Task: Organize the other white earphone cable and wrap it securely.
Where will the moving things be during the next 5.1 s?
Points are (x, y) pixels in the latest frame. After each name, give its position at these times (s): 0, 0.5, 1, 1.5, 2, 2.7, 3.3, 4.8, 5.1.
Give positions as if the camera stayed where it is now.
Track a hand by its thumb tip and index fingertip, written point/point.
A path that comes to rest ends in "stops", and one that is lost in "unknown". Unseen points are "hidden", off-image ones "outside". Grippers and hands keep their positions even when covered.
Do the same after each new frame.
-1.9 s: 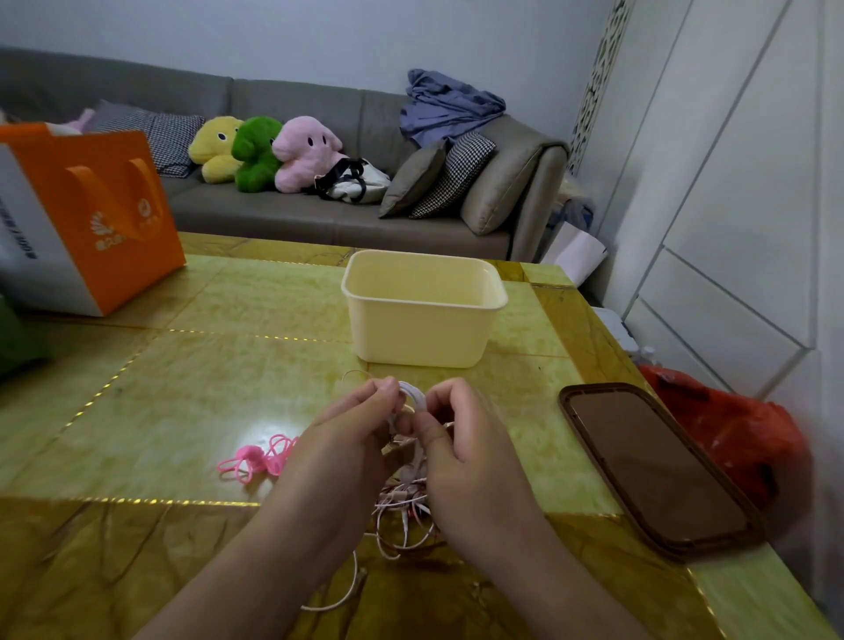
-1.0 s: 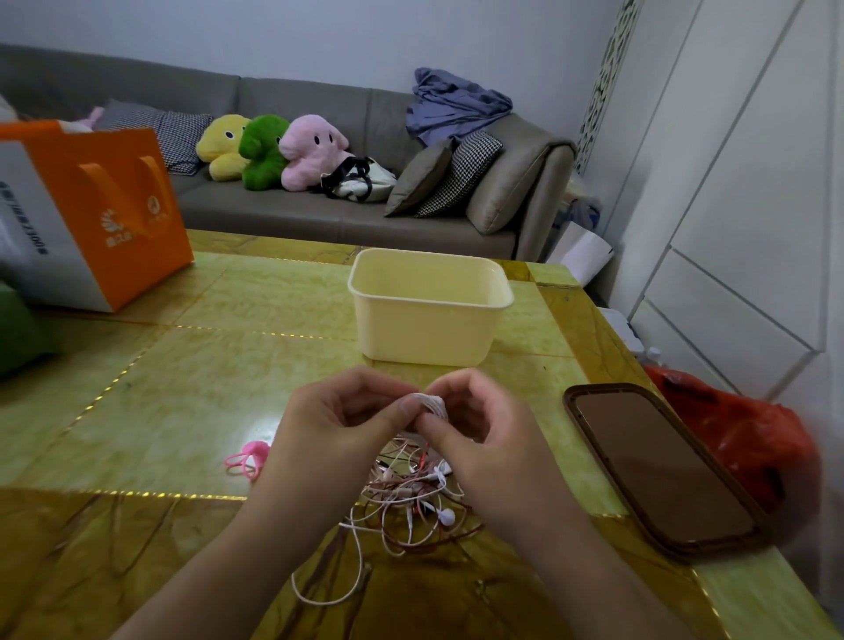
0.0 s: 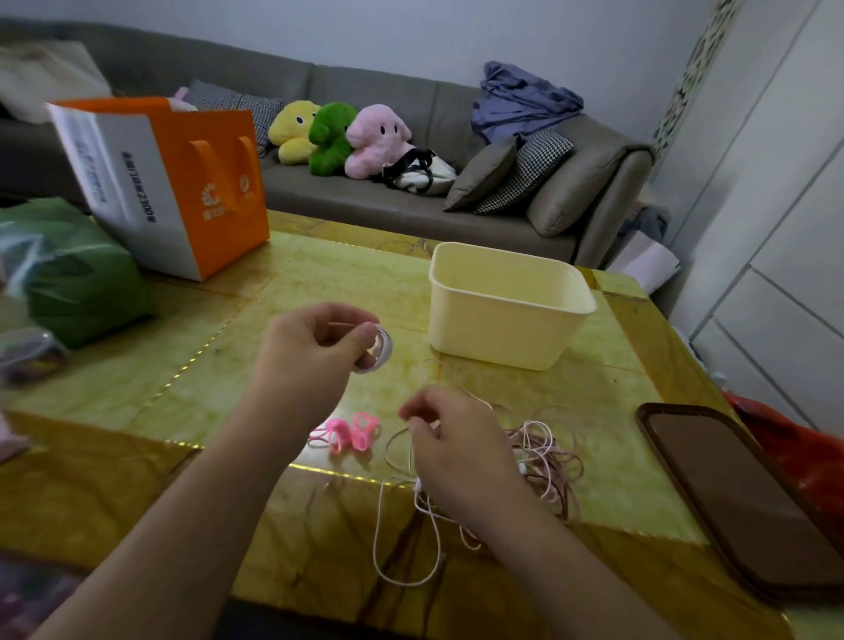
coiled white earphones: (374, 348) (366, 352) (365, 354) (364, 352) (364, 352) (366, 354) (368, 359) (425, 379) (475, 401)
pink silicone cable tie: (339, 433) (343, 432) (341, 429) (339, 425) (336, 420) (333, 431) hidden (479, 403) (524, 427)
bunch of pink cable ties: (361, 430) (337, 437) (322, 437) (319, 439) (318, 442) (316, 445) (295, 465) hidden (369, 447)
left hand: (368, 331)/(376, 326) (357, 329)/(364, 328) (354, 331)/(359, 328) (355, 329)/(361, 327) (354, 331)/(359, 328) (354, 331)/(361, 328) (358, 336)/(363, 334) (415, 357)/(421, 353) (465, 385)/(472, 381)
right hand: (419, 417)/(398, 415) (334, 438)/(350, 427) (332, 429)/(336, 425) (332, 428)/(326, 418) (353, 411)/(339, 418) (328, 439)/(326, 438) (322, 441)/(313, 458) (462, 411)/(468, 404) (498, 428)/(509, 419)

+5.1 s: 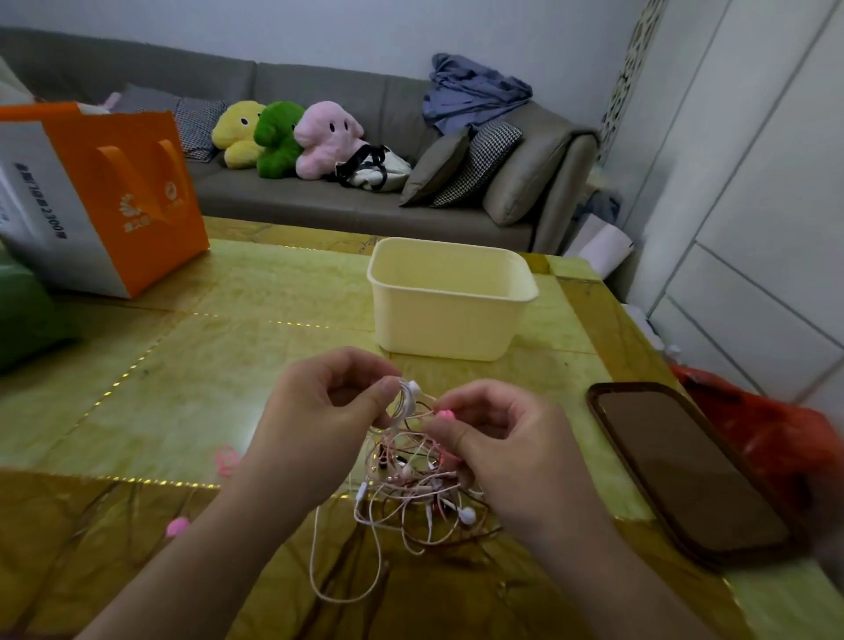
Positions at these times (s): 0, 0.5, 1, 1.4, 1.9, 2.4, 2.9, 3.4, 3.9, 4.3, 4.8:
coiled white earphones: (402, 401) (433, 442) (436, 427) (432, 421) (422, 419) (411, 420) (398, 390) (394, 390) (432, 417) (431, 414) (445, 422)
pink silicone cable tie: (446, 425) (454, 420) (451, 427) (456, 419) (446, 412) (441, 413) (425, 382) (417, 387) (450, 420) (447, 424) (460, 425)
left hand: (392, 386)/(398, 381) (439, 414)/(449, 408) (441, 430)/(443, 414) (436, 419)/(435, 404) (429, 409)/(427, 398) (418, 407)/(414, 395) (400, 375)/(397, 362) (396, 376)/(393, 364) (439, 414)/(438, 401) (434, 415)/(437, 400) (455, 439)/(454, 412)
right hand: (425, 428)/(435, 417) (435, 436)/(456, 425) (463, 416)/(471, 412) (476, 413)/(459, 407) (480, 422)/(462, 408) (485, 430)/(475, 424) (439, 504)/(418, 517) (413, 514)/(416, 512) (454, 411)/(456, 419) (453, 418)/(446, 417) (460, 431)/(469, 435)

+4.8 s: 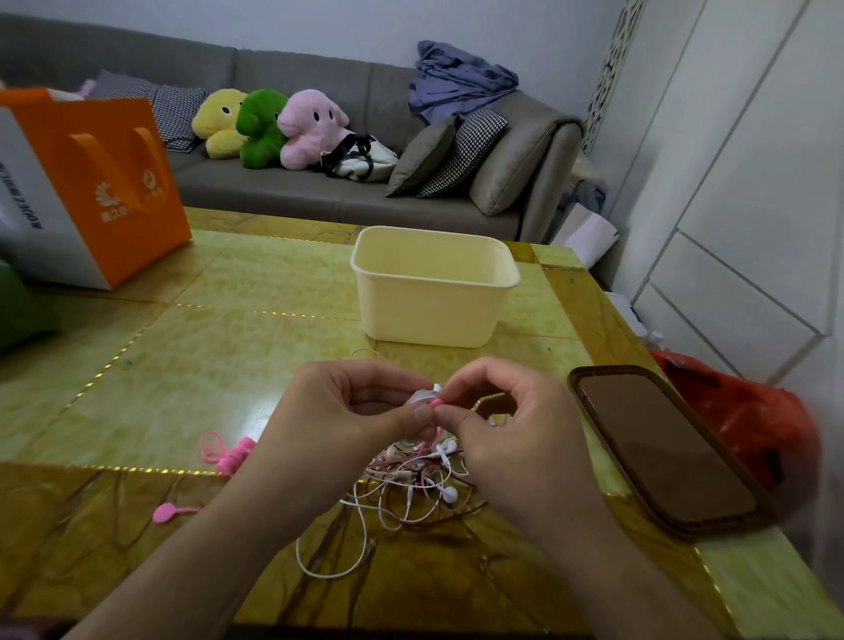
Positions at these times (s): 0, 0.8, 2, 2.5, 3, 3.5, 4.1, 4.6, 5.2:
coiled white earphones: (422, 402) (415, 395) (434, 398) (457, 409) (446, 412) (432, 402) (428, 420) (440, 433) (443, 431)
pink silicone cable tie: (437, 405) (436, 395) (464, 425) (472, 424) (449, 387) (431, 380) (451, 398) (460, 392) (453, 397)
left hand: (431, 418)/(431, 393) (413, 396)/(414, 377) (432, 405)/(437, 393) (443, 406)/(444, 392) (461, 442)/(444, 395) (430, 408)/(425, 395) (428, 410)/(438, 384) (442, 419)/(455, 392) (439, 411)/(454, 390)
right hand: (438, 412)/(445, 414) (436, 400)/(438, 386) (429, 407)/(451, 400) (438, 406)/(453, 416) (454, 425)/(454, 416) (441, 412)/(432, 416) (469, 392)/(451, 392) (466, 381)/(457, 371) (437, 400)/(450, 394)

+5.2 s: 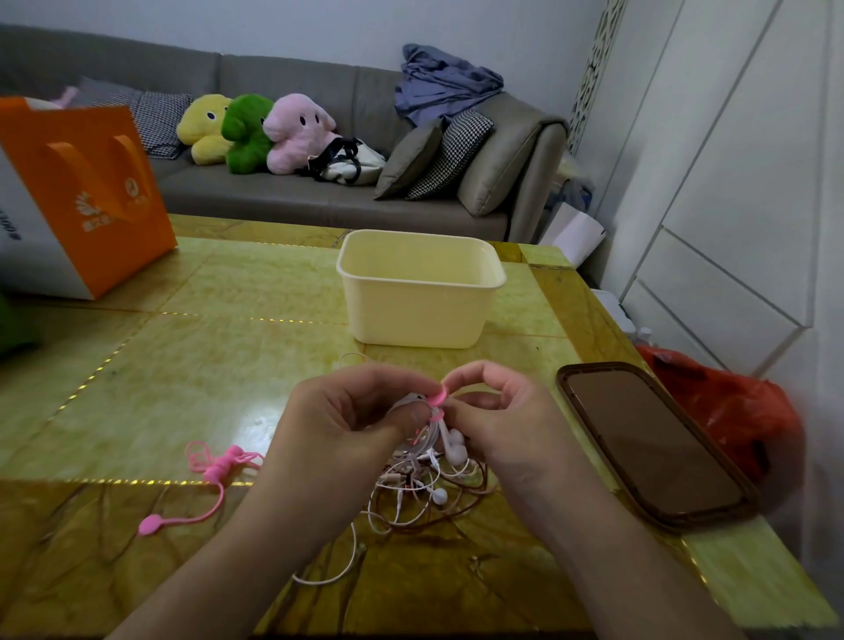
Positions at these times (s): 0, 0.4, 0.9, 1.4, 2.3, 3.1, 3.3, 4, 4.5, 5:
coiled white earphones: (429, 433) (423, 421) (415, 410) (411, 415) (411, 433) (416, 411) (428, 398) (495, 336) (452, 316) hidden
pink silicone cable tie: (438, 399) (428, 391) (419, 387) (408, 390) (421, 391) (435, 377) (447, 368) (520, 312) (437, 318) hidden
left hand: (424, 413)/(437, 392) (418, 404)/(429, 380) (413, 398)/(416, 376) (404, 397)/(405, 375) (413, 404)/(422, 387) (418, 402)/(421, 389) (425, 388)/(429, 374) (388, 327)/(393, 313) (391, 364)/(398, 327) (401, 346)/(390, 280)
right hand: (423, 402)/(436, 396) (442, 396)/(420, 398) (413, 408)/(411, 401) (420, 400)/(428, 376) (424, 395)/(433, 396) (423, 396)/(426, 395) (438, 388)/(442, 385) (513, 333)/(511, 319) (460, 317)/(440, 303) (523, 393)/(494, 381)

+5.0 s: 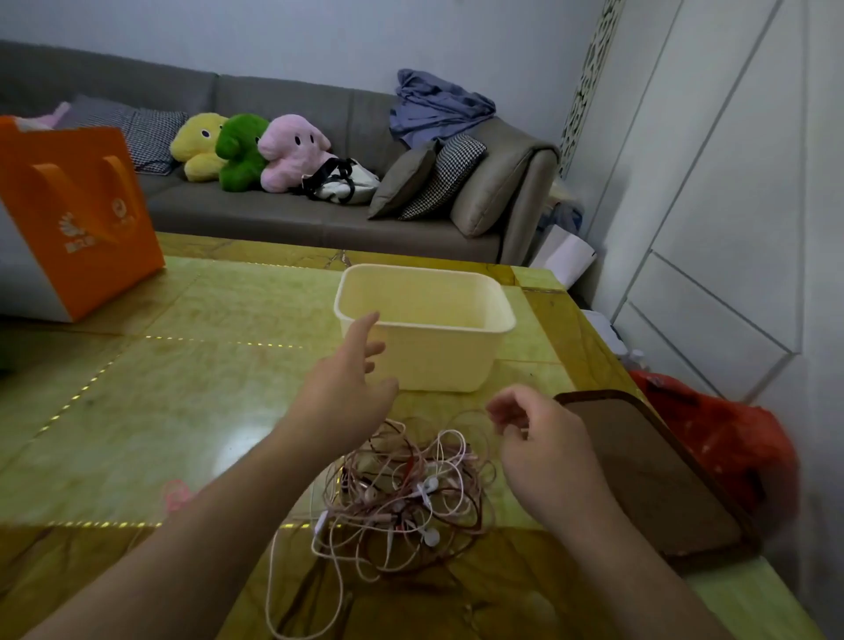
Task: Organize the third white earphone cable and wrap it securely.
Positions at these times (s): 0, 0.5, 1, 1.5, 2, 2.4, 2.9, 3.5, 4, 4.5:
tangled bunch of earphone cables: (406, 496) (406, 496) (384, 494) (402, 501) (411, 506) (420, 498) (418, 504) (415, 496) (421, 492) (418, 499)
loose white earphones: hidden hidden (346, 435) (399, 428) (411, 405) (424, 385) (439, 366) (435, 368) (433, 370) (400, 435)
left hand: (392, 378)/(382, 309) (359, 477)/(302, 500) (333, 395)/(343, 423) (377, 415)/(381, 428) (399, 416)/(402, 424) (368, 394)/(366, 411) (354, 372)/(352, 423) (297, 357)/(287, 401) (269, 363)/(255, 424) (365, 400)/(390, 391)
right hand: (518, 428)/(488, 415) (387, 503)/(385, 501) (421, 482)/(405, 490) (419, 433)/(413, 436) (423, 409)/(415, 418) (478, 391)/(474, 397) (519, 354)/(508, 401) (552, 348)/(559, 396) (575, 359)/(585, 393) (443, 419)/(455, 462)

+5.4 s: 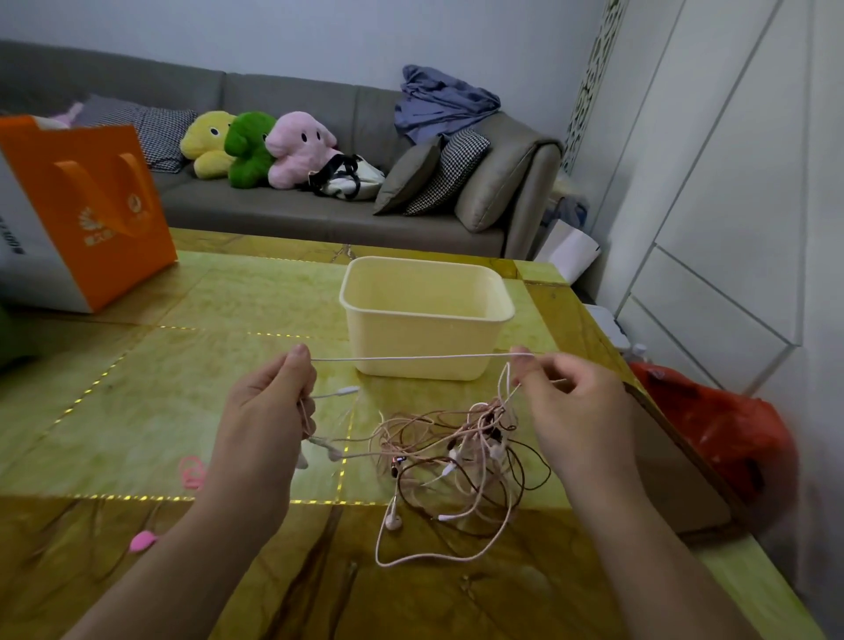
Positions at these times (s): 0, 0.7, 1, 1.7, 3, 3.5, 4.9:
tangled bunch of earphone cables: (459, 462) (454, 471) (441, 476) (429, 473) (438, 455) (449, 448) (435, 457)
loose white earphones: (409, 358) (430, 378) (437, 348) (329, 391) (415, 374) (443, 384) (369, 392)
left hand: (302, 346)/(312, 393) (361, 378)/(368, 410) (418, 398)/(416, 358) (333, 349)/(364, 353) (442, 416)/(411, 427) (408, 415)/(407, 433) (301, 345)/(340, 350)
right hand: (521, 344)/(516, 383) (518, 306)/(470, 306) (468, 323)/(399, 343) (456, 435)/(442, 444) (434, 397)/(448, 428) (525, 339)/(508, 363) (522, 354)/(517, 386)

